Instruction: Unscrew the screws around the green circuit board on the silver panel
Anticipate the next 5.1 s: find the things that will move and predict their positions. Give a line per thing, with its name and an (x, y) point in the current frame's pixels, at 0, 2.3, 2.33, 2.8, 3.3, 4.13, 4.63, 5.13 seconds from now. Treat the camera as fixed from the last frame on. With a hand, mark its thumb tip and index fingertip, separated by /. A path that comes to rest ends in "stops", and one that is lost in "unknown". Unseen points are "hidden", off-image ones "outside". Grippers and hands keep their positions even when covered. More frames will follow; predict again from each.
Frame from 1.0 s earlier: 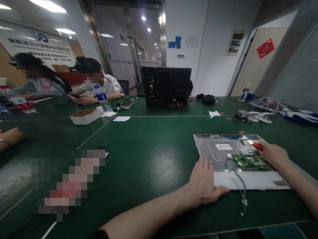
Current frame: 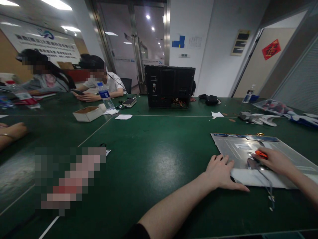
orange and black screwdriver: (263, 155) hidden hidden (279, 165) (261, 158) (254, 152) (271, 153) (290, 155)
silver display panel: (261, 159) (263, 158) (263, 158) (263, 157) (266, 158) (283, 150) (291, 147) (298, 144)
green circuit board: (266, 161) (269, 160) (269, 160) (269, 159) (279, 157) (296, 154) hidden hidden
left hand: (254, 193)/(234, 163) (256, 191)/(237, 161) (257, 191)/(237, 162) (257, 190)/(239, 161) (243, 182)/(238, 162) (240, 181)/(233, 170) (237, 184)/(234, 177) (237, 184)/(235, 177)

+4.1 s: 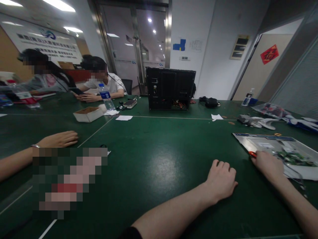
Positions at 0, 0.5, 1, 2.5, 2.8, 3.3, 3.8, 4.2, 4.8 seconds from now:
orange and black screwdriver: (253, 155) (271, 157) (289, 159) (149, 223) outside (205, 165) (203, 170) (201, 165) (199, 163)
silver display panel: (282, 154) (289, 151) (296, 148) (203, 179) (188, 183) (170, 186) stops
green circuit board: (295, 158) hidden hidden (208, 182) (193, 184) (175, 187) stops
left hand: (240, 184)/(233, 173) (237, 187)/(234, 180) (236, 188)/(235, 180) (185, 160)/(184, 157) (170, 161)/(173, 156) (157, 166)/(160, 157) (154, 171)/(158, 157) (154, 170)/(155, 167) (154, 170)/(154, 172)

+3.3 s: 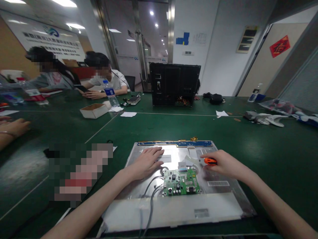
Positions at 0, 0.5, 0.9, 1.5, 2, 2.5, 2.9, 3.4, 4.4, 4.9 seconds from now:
orange and black screwdriver: (211, 161) (208, 165) (207, 161) (204, 159) (204, 161) (204, 160) (203, 159) (198, 156) (195, 153) (179, 152)
left hand: (163, 161)/(165, 152) (160, 166)/(163, 153) (160, 165)/(161, 162) (160, 165)/(160, 167) (158, 185)/(159, 184) (157, 184)/(158, 185) (160, 160)/(161, 162) (158, 157)/(159, 156) (157, 160)/(159, 159) (158, 160)/(160, 158)
right hand: (205, 168)/(200, 161) (207, 179)/(196, 160) (203, 170)/(201, 166) (199, 164)/(200, 164) (200, 164)/(203, 167) (201, 165)/(203, 167) (199, 163)/(203, 166) (194, 160)/(197, 162) (194, 162)/(196, 160) (177, 157)/(178, 158)

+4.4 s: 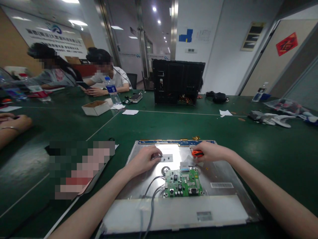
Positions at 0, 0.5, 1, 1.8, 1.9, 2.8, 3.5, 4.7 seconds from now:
orange and black screwdriver: (198, 153) (182, 152) (185, 153) (201, 186) (203, 184) (204, 174) stops
left hand: (159, 159)/(161, 158) (160, 160)/(162, 157) (161, 161)/(163, 158) (162, 179)/(168, 173) (163, 179)/(168, 174) (163, 178)/(169, 171) (166, 182)/(169, 173) (167, 185)/(169, 171)
right hand: (197, 162)/(200, 160) (180, 157)/(181, 158) (182, 157)/(182, 158) (201, 184)/(192, 175) (200, 184)/(194, 176) (202, 181)/(194, 175) (201, 193)/(190, 169) (198, 186)/(189, 169)

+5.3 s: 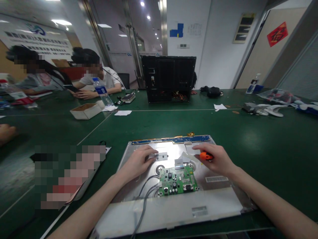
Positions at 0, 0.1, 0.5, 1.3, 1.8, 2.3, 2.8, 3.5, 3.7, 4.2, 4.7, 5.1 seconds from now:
orange and black screwdriver: (207, 157) (222, 148) (212, 149) (205, 152) (178, 144) (175, 144) (173, 141) (172, 140) (171, 140) (169, 137) (165, 144) (164, 144)
left hand: (155, 158)/(158, 156) (155, 158)/(158, 158) (155, 157)/(154, 159) (163, 166)/(163, 168) (162, 171)/(163, 171) stops
right hand: (197, 158)/(192, 152) (207, 145)/(205, 143) (212, 134)/(199, 144) (204, 139)/(197, 152) (176, 127)/(171, 144) (175, 133)/(174, 143) (172, 136)/(173, 142) (170, 137)/(170, 142) (168, 137)/(169, 137) (163, 144)/(167, 124) (161, 154)/(163, 127) (161, 154)/(163, 130)

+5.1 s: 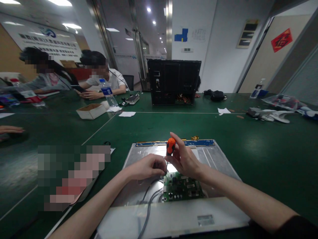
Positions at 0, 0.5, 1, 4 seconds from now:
orange and black screwdriver: (170, 147) (167, 150) (168, 150) (208, 200)
right hand: (166, 157)/(169, 133) (168, 161)/(161, 143) (168, 160)/(161, 141) (184, 202)/(183, 181)

